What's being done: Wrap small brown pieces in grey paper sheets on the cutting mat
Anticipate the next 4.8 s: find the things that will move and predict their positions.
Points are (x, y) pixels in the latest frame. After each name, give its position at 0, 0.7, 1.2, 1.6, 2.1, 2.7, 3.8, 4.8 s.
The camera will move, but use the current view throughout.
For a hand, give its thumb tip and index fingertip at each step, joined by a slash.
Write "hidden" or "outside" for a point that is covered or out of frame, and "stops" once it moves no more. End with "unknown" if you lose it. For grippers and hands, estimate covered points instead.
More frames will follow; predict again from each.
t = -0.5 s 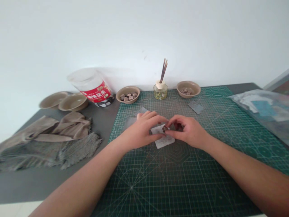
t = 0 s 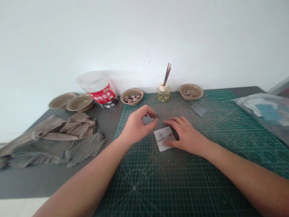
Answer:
light grey sandpaper sheet with brown face: (164, 139) (172, 135) (171, 132) (168, 128) (171, 130) (181, 130) (179, 129) (177, 130)
small flat grey-brown piece: (153, 119) (152, 119) (152, 117) (153, 118) (159, 126) (160, 123) (165, 127) (165, 130)
left hand: (157, 119)/(156, 117) (155, 121)/(155, 120) (156, 119)/(155, 118) (157, 120)/(156, 119) (164, 132)/(162, 128) (164, 128)/(158, 127) (171, 133)/(169, 126) (171, 135)/(170, 129)
right hand: (166, 143)/(164, 122) (170, 137)/(176, 131) (170, 136)/(174, 135) (169, 134)/(173, 133) (169, 138)/(168, 133) (174, 130)/(176, 126) (174, 133)/(169, 129) (172, 135)/(167, 131)

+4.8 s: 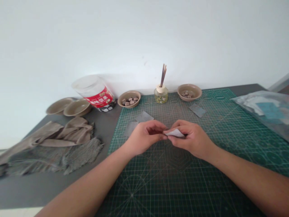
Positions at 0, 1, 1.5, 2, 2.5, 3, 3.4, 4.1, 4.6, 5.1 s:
light grey sandpaper sheet with brown face: (175, 133) (177, 131) (176, 130) (175, 134) (176, 132) (178, 127) (172, 133) (169, 135) stops
left hand: (168, 139)/(167, 132) (169, 137)/(167, 132) (168, 139)/(167, 132) (168, 140)/(169, 134) (170, 140)/(166, 136) (165, 134)/(163, 129) (165, 132)/(163, 131) (165, 133)/(161, 134) (164, 130)/(159, 133) (164, 129)/(158, 132)
right hand: (170, 138)/(164, 134) (171, 135)/(164, 130) (170, 136)/(164, 132) (170, 139)/(164, 135) (171, 137)/(164, 132) (172, 130)/(168, 126) (168, 135)/(161, 127) (170, 136)/(159, 126) (171, 138)/(158, 124) (174, 133)/(162, 122)

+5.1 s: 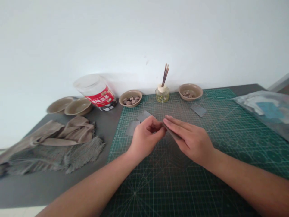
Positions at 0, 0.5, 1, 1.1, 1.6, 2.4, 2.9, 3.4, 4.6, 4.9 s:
light grey sandpaper sheet with brown face: (172, 133) (171, 135) (174, 129) (174, 129) (179, 122) (170, 132) (171, 131) (169, 131) (175, 128) (171, 136)
small flat grey-brown piece: (162, 127) (161, 127) (163, 125) (163, 125) (161, 121) (162, 125) (162, 125) (161, 128) (162, 124) (156, 120)
left hand: (166, 128)/(160, 131) (166, 129)/(161, 132) (166, 128)/(160, 130) (166, 129)/(160, 131) (165, 126)/(163, 119) (165, 129)/(160, 130) (165, 127)/(160, 130) (165, 131)/(159, 131) (165, 129)/(161, 130) (160, 124)/(153, 125)
right hand: (176, 132)/(164, 121) (175, 133)/(163, 122) (175, 131)/(164, 119) (175, 133)/(164, 120) (177, 126)/(173, 117) (174, 133)/(162, 120) (173, 132)/(163, 120) (172, 134)/(161, 122) (176, 130)/(167, 118) (171, 135)/(168, 126)

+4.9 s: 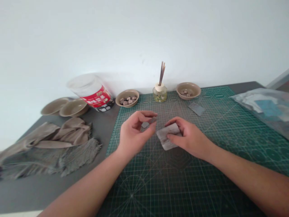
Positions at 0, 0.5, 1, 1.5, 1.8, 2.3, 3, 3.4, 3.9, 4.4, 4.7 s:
light grey sandpaper sheet with brown face: (169, 136) (168, 147) (168, 147) (168, 147) (168, 147) (168, 147) (168, 147) (168, 147) (168, 147) (174, 128) (175, 125)
small flat grey-brown piece: (153, 121) (164, 133) (161, 138) (162, 140) (163, 140) (161, 139) (163, 139) (160, 139) (162, 134) (148, 117) (130, 107)
left hand: (156, 124)/(150, 126) (168, 135)/(161, 129) (163, 144)/(166, 138) (164, 149)/(164, 137) (164, 149)/(165, 136) (164, 150)/(165, 136) (164, 151)/(165, 135) (163, 151)/(165, 136) (164, 137)/(167, 136) (152, 120)/(150, 118) (138, 108)/(133, 107)
right hand: (169, 135)/(166, 126) (169, 139)/(166, 133) (170, 144)/(169, 145) (169, 144)/(170, 146) (173, 150)/(174, 152) (170, 145)/(170, 147) (171, 150)/(174, 152) (168, 147)/(170, 149) (166, 138)/(167, 128) (168, 130)/(174, 130) (172, 128)/(177, 128)

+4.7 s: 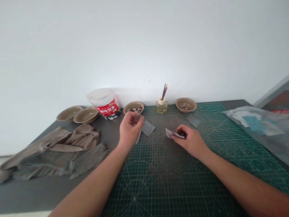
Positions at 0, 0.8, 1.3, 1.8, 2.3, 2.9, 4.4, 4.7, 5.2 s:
light grey sandpaper sheet with brown face: (174, 134) (172, 124) stops
small flat grey-brown piece: (138, 118) (131, 112) (139, 132) (157, 139) (162, 132) (159, 133) (162, 137) stops
dark grey sandpaper sheet: (148, 128) (148, 128) (147, 131) (159, 132) (169, 129) (167, 138) (172, 142) (172, 142) (173, 140)
left hand: (144, 118)/(140, 117) (135, 112)/(134, 112) (143, 134)/(143, 131) (159, 141)/(156, 143) (165, 136)/(163, 136) (162, 136)/(164, 130) (163, 141)/(164, 140) stops
right hand: (172, 137)/(176, 137) (152, 138)/(152, 125) (144, 135)/(145, 127) (164, 136)/(165, 139) (168, 134)/(166, 132) (164, 136)/(167, 129) (166, 136)/(166, 135) (166, 136)/(167, 136) (166, 138)/(165, 135)

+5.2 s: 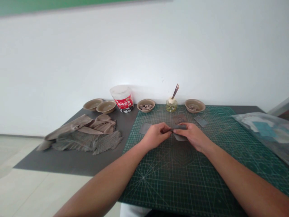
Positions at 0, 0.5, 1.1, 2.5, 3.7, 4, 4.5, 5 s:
dark grey sandpaper sheet: (180, 133) (181, 133) (180, 134) (179, 132) (183, 127) (179, 127) stops
left hand: (171, 134)/(171, 133) (171, 133)/(170, 132) (171, 134)/(171, 133) (171, 131)/(169, 134) (172, 129)/(171, 126) (174, 131)/(172, 130) (174, 134)/(173, 133) (173, 135)/(171, 135)
right hand: (173, 131)/(173, 130) (175, 127)/(176, 125) (173, 131)/(172, 130) (174, 129)/(172, 129) (180, 127)/(180, 121) (175, 126)/(177, 122) (174, 124)/(175, 124) (173, 125)/(176, 126)

